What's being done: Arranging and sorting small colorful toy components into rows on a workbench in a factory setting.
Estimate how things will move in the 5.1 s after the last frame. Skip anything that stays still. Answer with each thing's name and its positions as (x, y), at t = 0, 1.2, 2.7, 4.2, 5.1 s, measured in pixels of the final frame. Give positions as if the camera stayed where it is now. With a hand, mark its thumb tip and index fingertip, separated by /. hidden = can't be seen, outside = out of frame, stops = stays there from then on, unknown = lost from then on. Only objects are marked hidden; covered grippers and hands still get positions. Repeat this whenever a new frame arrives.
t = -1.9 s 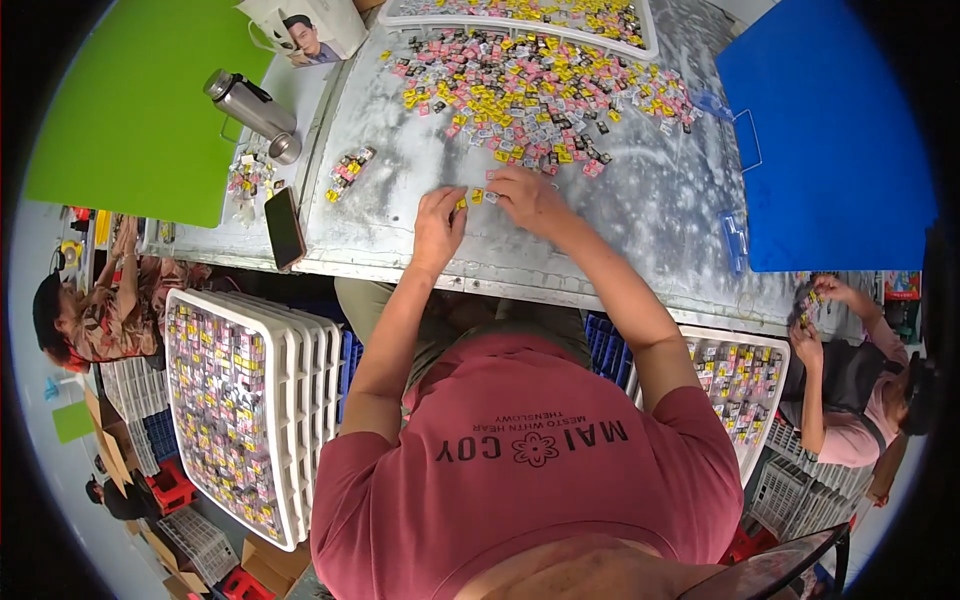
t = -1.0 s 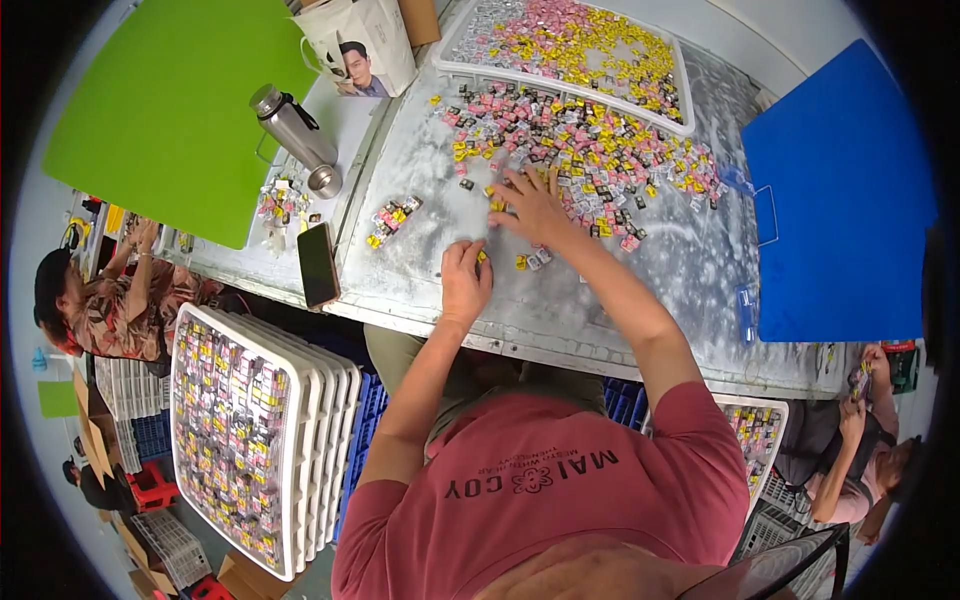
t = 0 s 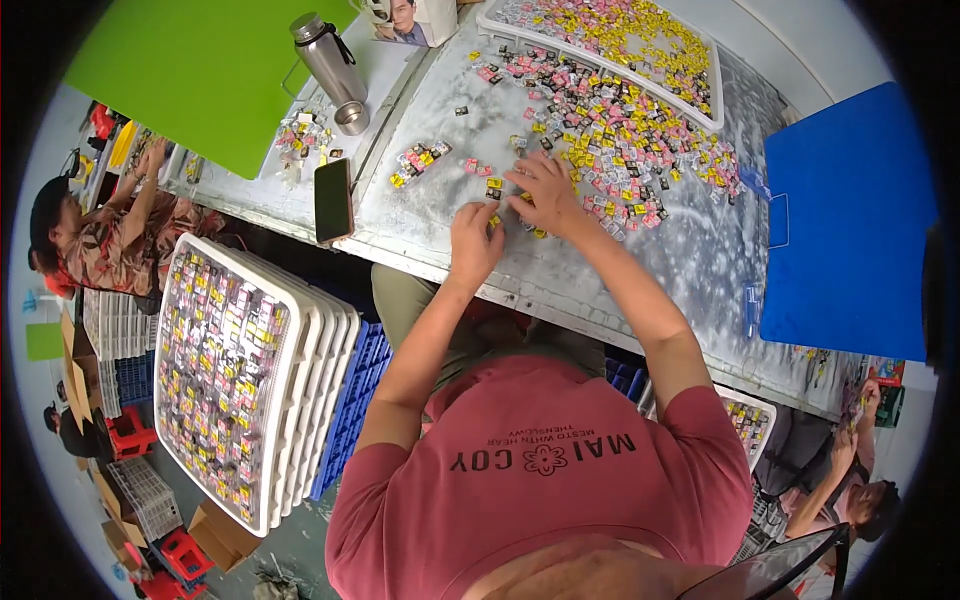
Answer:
long row of colorful toy tiles: hidden (477, 232) (485, 229) (530, 255) (531, 253)
left hand: (498, 225)/(496, 202) (483, 239)/(484, 217) (486, 239)/(488, 214) (517, 263)/(526, 238) (516, 266)/(517, 237)
right hand: (512, 196)/(506, 177) (495, 242)/(490, 229) (543, 238)/(539, 223) (553, 193)/(551, 183) (568, 263)/(562, 245)

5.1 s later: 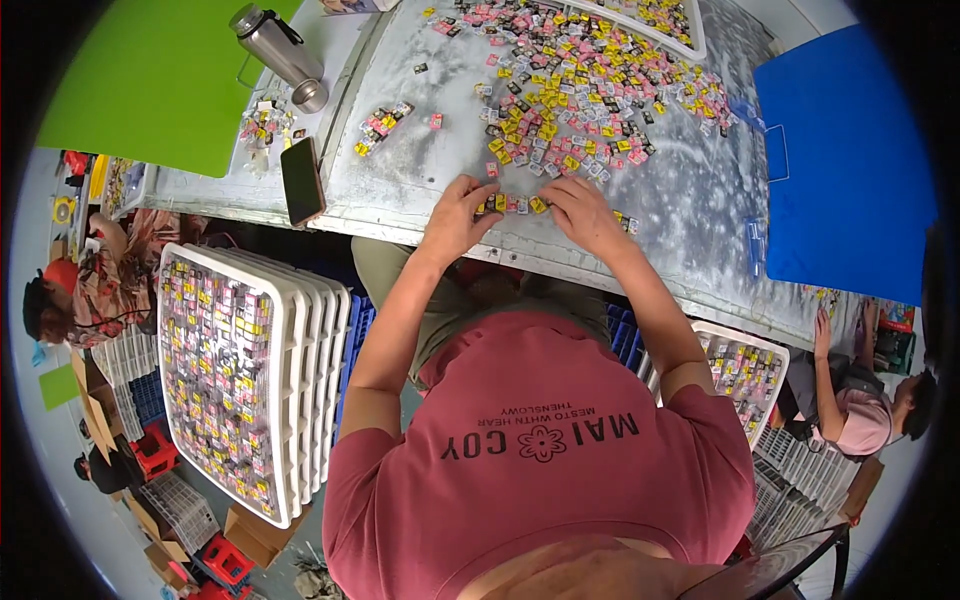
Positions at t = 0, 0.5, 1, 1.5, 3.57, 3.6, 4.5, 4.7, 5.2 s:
long row of colorful toy tiles: (511, 204) (510, 204) (502, 206) (603, 237) (624, 237) (624, 237) hidden hidden hidden
left hand: (498, 219)/(496, 188) (488, 220)/(496, 192) (485, 212)/(495, 193) (578, 239)/(593, 224) (607, 259)/(629, 220) (607, 259)/(629, 219) (606, 234)/(625, 209) (606, 235)/(623, 216) (600, 240)/(613, 232)
right hand: (553, 209)/(544, 192) (538, 221)/(531, 199) (528, 218)/(523, 197) (616, 254)/(615, 234) (635, 250)/(638, 244) (636, 250)/(639, 244) (631, 226)/(638, 230) stops

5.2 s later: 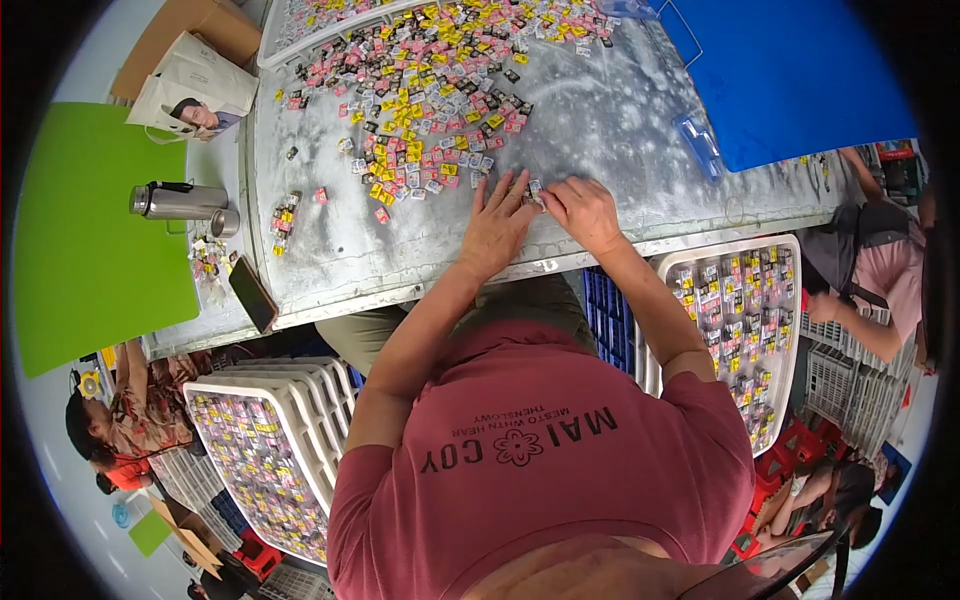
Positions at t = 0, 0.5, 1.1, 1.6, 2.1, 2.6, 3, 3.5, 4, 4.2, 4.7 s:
short row of yellow, grey and black tiles: (533, 189) hidden hidden hidden (510, 180) (477, 212) (473, 214) (472, 215) (468, 216) (472, 214) hidden
long row of colorful toy tiles: hidden hidden hidden (548, 204) (524, 191) (488, 225) (488, 226) (483, 229) (478, 231) (479, 232) (402, 226)
clear plastic blister tray: (699, 145) (699, 145) (699, 145) (699, 145) (691, 139) (623, 136) (624, 145) (624, 145) (624, 145) (624, 145) (619, 134)
left hand: (525, 220)/(534, 207) (524, 219)/(535, 207) (514, 214)/(516, 174) (528, 225)/(524, 175) (511, 208)/(499, 156) (486, 242)/(472, 196) (470, 253)/(467, 230) (470, 249)/(469, 240) (482, 254)/(471, 224) (489, 250)/(477, 216) (420, 221)/(399, 206)
right hand: (544, 194)/(555, 195) (547, 195)/(554, 190) (522, 214)/(524, 189) (569, 195)/(572, 167) (688, 156)/(689, 155) (604, 162)/(609, 142) (550, 183)/(547, 163) (505, 233)/(495, 214) (495, 248)/(477, 206) (503, 240)/(490, 200) (610, 158)/(620, 132)

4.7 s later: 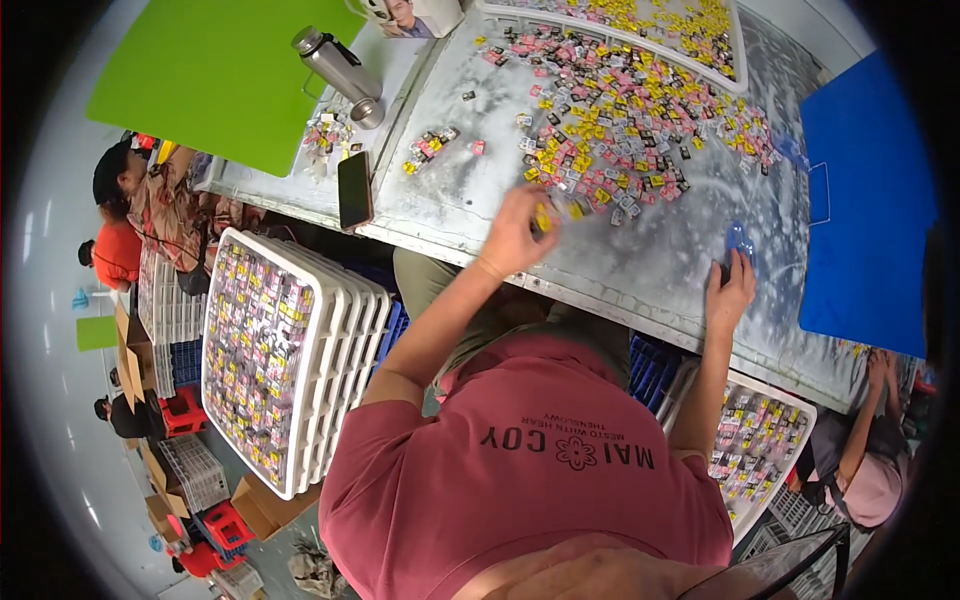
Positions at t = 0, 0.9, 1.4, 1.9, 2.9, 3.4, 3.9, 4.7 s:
long row of colorful toy tiles: (543, 217) (426, 147) stops
clear plastic blister tray: (738, 249) (752, 257) (750, 258) (772, 255) (779, 259) stops
left hand: (551, 223)/(544, 199) (490, 178)/(486, 148) (564, 212)/(565, 168) (577, 230)/(580, 186) (545, 220)/(548, 203) (552, 210)/(555, 195) (550, 212)/(553, 199) (634, 269)/(644, 255)
right hand: (717, 263)/(735, 247) (746, 273)/(749, 275) (714, 265)/(723, 276) (740, 263)/(745, 270) (628, 242)/(640, 241) (566, 223)/(575, 212) (590, 240)/(600, 234) (663, 272)/(672, 266)

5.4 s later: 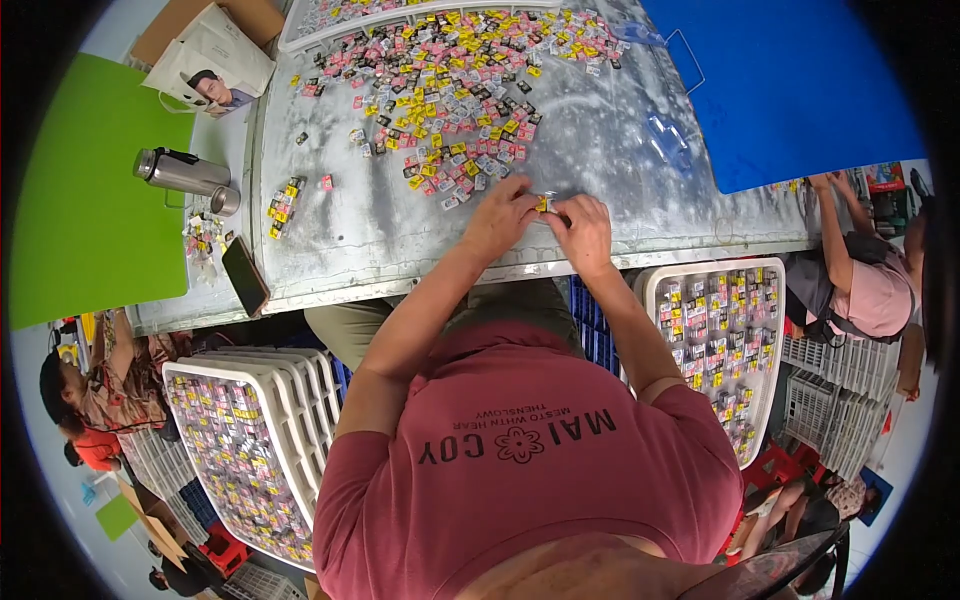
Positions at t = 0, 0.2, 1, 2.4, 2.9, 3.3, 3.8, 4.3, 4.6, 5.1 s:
long row of colorful toy tiles: hidden hidden hidden (398, 208) (420, 215) (427, 217) stops
left hand: (534, 213)/(536, 202) (533, 212)/(534, 204) (441, 191)/(434, 167) (403, 217)/(394, 198) (415, 229)/(406, 198) (420, 230)/(416, 206) (420, 212)/(421, 191) (402, 206)/(413, 185) (392, 223)/(394, 207) (403, 234)/(400, 211)
right hand: (548, 217)/(554, 205) (551, 217)/(556, 209) (494, 213)/(488, 189) (432, 217)/(421, 203) (464, 219)/(453, 198) (460, 219)/(451, 207) (474, 211)/(465, 198) (450, 166)/(442, 152) (457, 174)/(454, 161) (462, 228)/(451, 202)

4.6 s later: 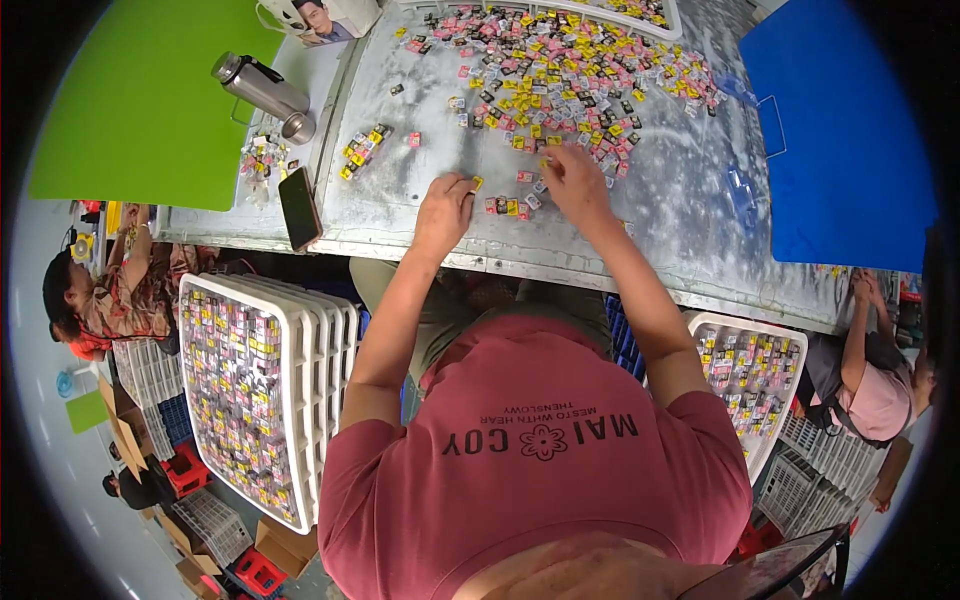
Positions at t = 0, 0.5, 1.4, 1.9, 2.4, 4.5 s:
left hand: (468, 197)/(475, 182) (476, 211)/(480, 187) (493, 222)/(498, 195) (492, 221)/(497, 195) (494, 221)/(497, 194) (516, 223)/(523, 191)
right hand: (545, 169)/(546, 156) (536, 222)/(534, 194) (539, 219)/(531, 194) (565, 204)/(558, 176) (543, 146)/(537, 139) (540, 227)/(539, 199)

